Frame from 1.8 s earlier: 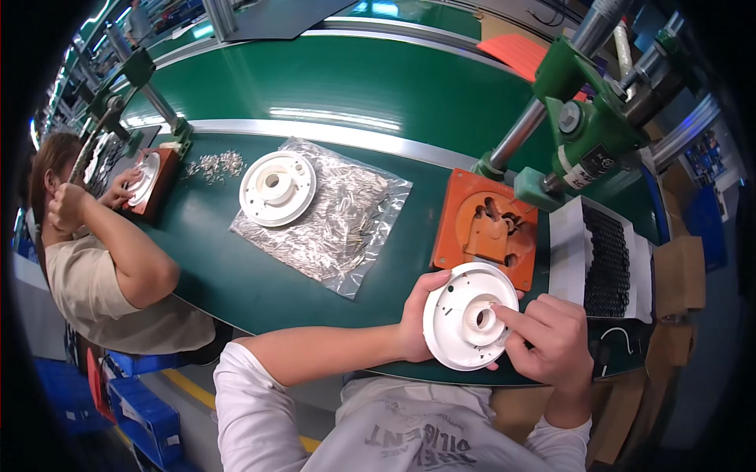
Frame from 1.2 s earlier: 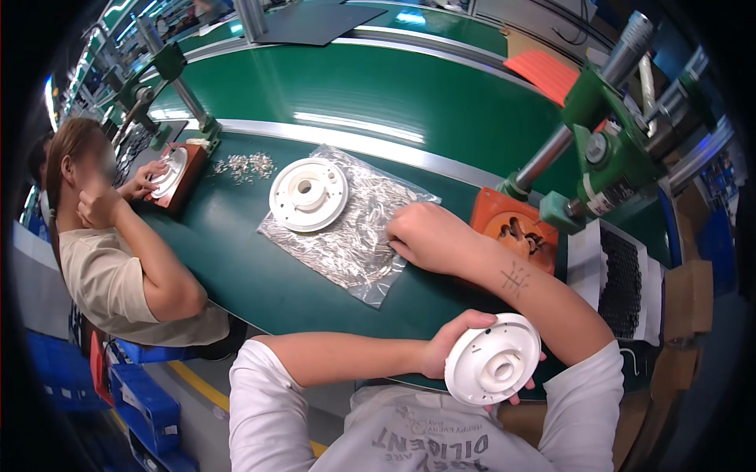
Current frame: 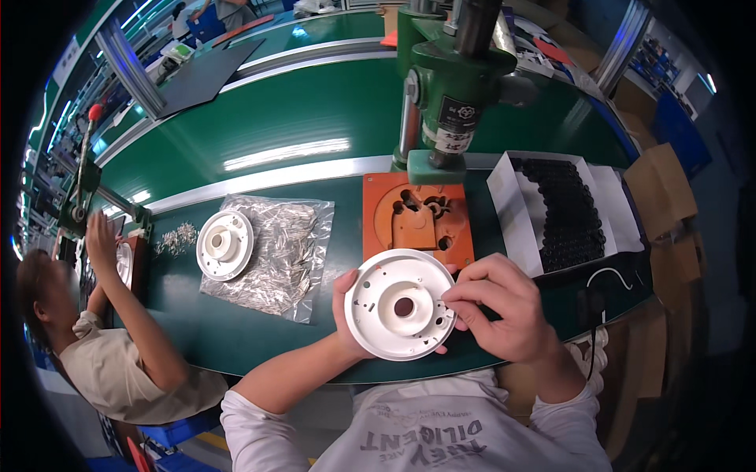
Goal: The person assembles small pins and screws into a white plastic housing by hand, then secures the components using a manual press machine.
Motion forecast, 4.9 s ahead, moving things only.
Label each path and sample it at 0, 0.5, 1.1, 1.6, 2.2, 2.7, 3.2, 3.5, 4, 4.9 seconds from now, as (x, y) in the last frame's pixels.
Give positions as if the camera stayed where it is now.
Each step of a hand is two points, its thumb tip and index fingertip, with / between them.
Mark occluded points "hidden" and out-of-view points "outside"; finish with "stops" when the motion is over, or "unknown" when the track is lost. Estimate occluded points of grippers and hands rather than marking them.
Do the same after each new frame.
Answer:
white round plastic housing: (400, 304) (398, 303) (406, 307) (404, 314) (396, 315) (396, 311) (405, 313) (412, 312) (410, 316) (399, 308)
small black plastic sleeve: hidden hidden hidden hidden hidden hidden (539, 210) (505, 275) (455, 293) (446, 313)
left hand: (335, 260)/(434, 256) (344, 260)/(428, 257) (356, 267)/(437, 269) (346, 270)/(428, 272) (341, 264)/(421, 273) (348, 257)/(443, 281) (350, 262)/(446, 282) (365, 266)/(457, 285) (358, 270)/(453, 283) (334, 275)/(440, 259)
right hand: (455, 303)/(452, 294) (444, 302)/(446, 293) (451, 308)/(455, 298) (445, 320)/(450, 315) (444, 329)/(444, 323) (509, 196)/(506, 183) (541, 219)/(539, 200) (502, 287)/(498, 265) (466, 304)/(464, 290) (438, 364)/(453, 343)

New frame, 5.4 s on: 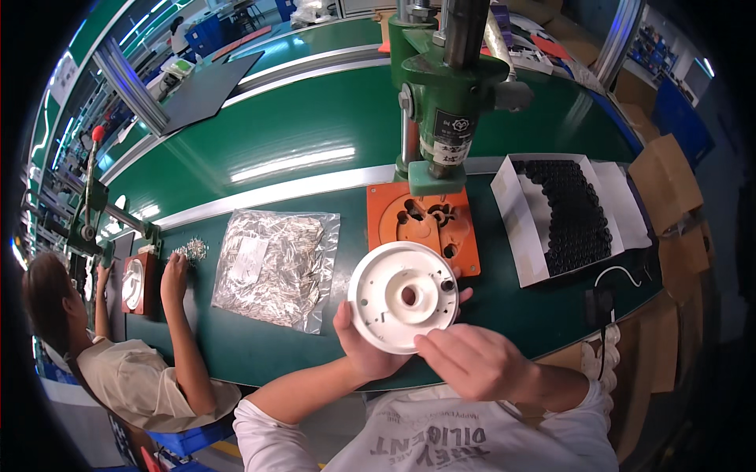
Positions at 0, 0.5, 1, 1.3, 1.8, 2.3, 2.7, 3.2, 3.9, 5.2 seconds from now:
white round plastic housing: (404, 297) (430, 230) (421, 230) stops
press lever with red knob: (496, 38) (496, 38) (496, 38) (496, 38) (496, 38) (496, 38) (483, 17) (606, 176) (480, 184) (484, 23)
small black plastic sleeve: (448, 286) (461, 215) (461, 215) (461, 215) (456, 218) stops
left hand: (328, 297)/(431, 253) (420, 313)/(478, 324) (412, 343)/(460, 341) (398, 289)/(396, 259) (432, 275)/(399, 204) (431, 278)/(384, 194) (423, 284)/(370, 209) (418, 287)/(365, 212) (410, 285)/(364, 210) (413, 281)/(392, 230)
right hand: (440, 359)/(425, 338) (456, 291)/(451, 267) (457, 296)/(456, 279) (458, 315)/(477, 324) (452, 321)/(475, 332) (465, 336)/(473, 329) (486, 3)/(477, 11) (568, 160)/(576, 124) (478, 268)/(504, 263) (562, 164)/(557, 139)

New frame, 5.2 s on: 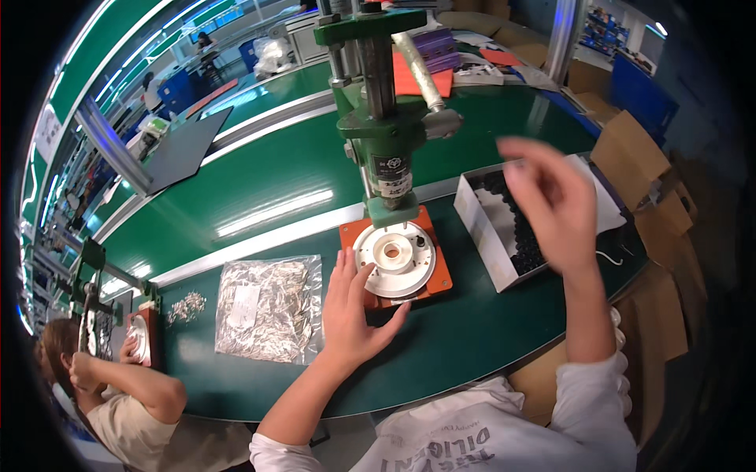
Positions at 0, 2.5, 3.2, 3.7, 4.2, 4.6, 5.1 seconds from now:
white round plastic housing: hidden (588, 352) (632, 353) (463, 345) (453, 368) (455, 370) (445, 368)
left hand: (399, 304)/(371, 261) (391, 356)/(389, 343) (449, 370)/(448, 353) (461, 361)/(473, 303) (435, 334)/(489, 355) (439, 336)/(493, 354) (414, 335)/(488, 350)
right hand: (509, 172)/(502, 150) (587, 353)/(586, 353) (616, 366)/(620, 365) (473, 399)/(481, 380) (351, 287)/(352, 281) (357, 289)/(357, 283) (526, 217)/(524, 203)

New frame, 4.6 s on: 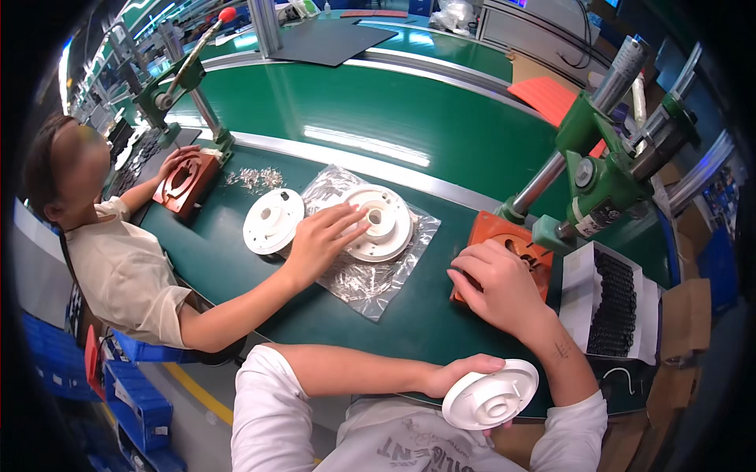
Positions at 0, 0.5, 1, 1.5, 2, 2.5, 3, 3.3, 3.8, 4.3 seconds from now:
white round plastic housing: (374, 222) (374, 222) (374, 222) (374, 222) (374, 222) (374, 222) (374, 222) (374, 222) (374, 222) (372, 188)
small black plastic sleeve: hidden hidden hidden hidden hidden (477, 291) (375, 201) (372, 199) (369, 201) (400, 161)
left hand: (502, 359)/(524, 399) (484, 347)/(521, 392) (501, 338)/(529, 387) (502, 332)/(528, 386) (507, 336)/(530, 393) (505, 344)/(527, 393) (513, 357)/(526, 409) stops
right hand: (459, 275)/(461, 269) (607, 304)/(611, 293) (604, 273)/(610, 266) (603, 270)/(608, 264) (632, 274)/(635, 268) (483, 299)/(482, 280) (381, 200)/(379, 191) (378, 199)/(376, 197) (380, 210)/(372, 188) (400, 220)/(399, 216)

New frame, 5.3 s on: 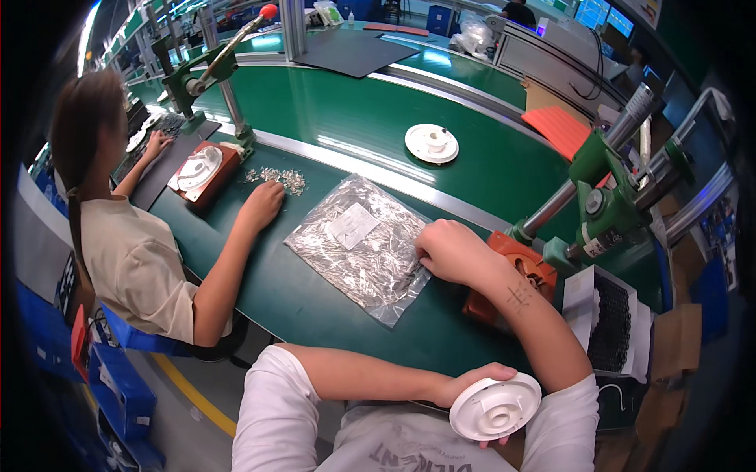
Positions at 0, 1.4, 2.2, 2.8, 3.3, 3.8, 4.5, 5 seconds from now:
white round plastic housing: (495, 406) (485, 340) (486, 338) (486, 335) (493, 342) (484, 347) (473, 353) (486, 352)
small metal pin: hidden (521, 320) (519, 333) (516, 337) (515, 335) (514, 338) (501, 344) hidden
left hand: (515, 369)/(525, 416) (461, 287)/(518, 318) (458, 287)/(515, 322) (469, 292)/(505, 313) (495, 329)/(502, 313) (467, 311)/(497, 327) (447, 290)/(507, 338) (470, 294)/(513, 357)
right hand: (433, 252)/(429, 255) (523, 328)/(532, 308) (523, 342)/(532, 329) (517, 351)/(528, 332) (519, 348)/(527, 333) (516, 356)/(525, 336) (508, 367)/(510, 349) (599, 329)/(605, 313)

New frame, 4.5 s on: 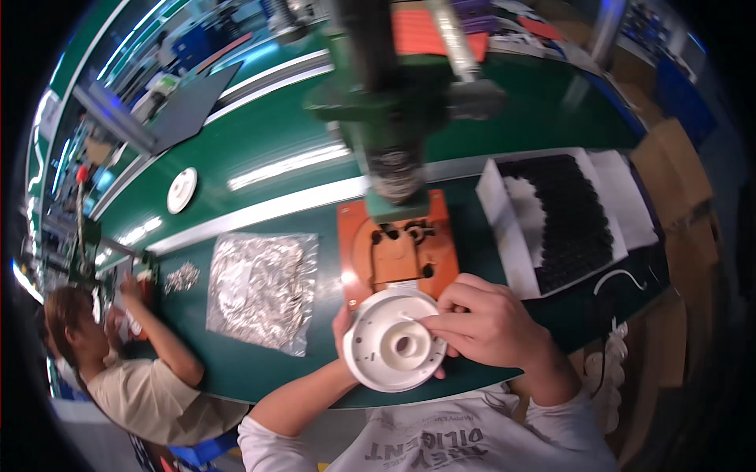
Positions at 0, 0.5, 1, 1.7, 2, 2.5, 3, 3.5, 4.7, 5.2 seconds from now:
white round plastic housing: (396, 340) (404, 337) (421, 374) (430, 393) (435, 389) (435, 385) (399, 344) (405, 350) (428, 343) (418, 339)
small metal pin: hidden hidden hidden hidden hidden (303, 246) (388, 309) (432, 353) (433, 332) (427, 325)
left hand: (332, 293)/(433, 303) (343, 292)/(450, 320) (385, 330)/(466, 362) (436, 352)/(475, 399) (440, 350)/(480, 394) (438, 339)/(483, 396) (357, 287)/(450, 310) (349, 303)/(443, 316) (396, 291)/(468, 318) (382, 287)/(457, 313)
right hand: (445, 337)/(428, 323) (551, 232)/(548, 210) (419, 277)/(426, 269) (315, 267)/(318, 261) (318, 263)/(319, 259) (330, 260)/(326, 258) (415, 307)/(394, 300) (447, 355)/(444, 347) (463, 342)/(445, 331) (456, 337)/(434, 326)

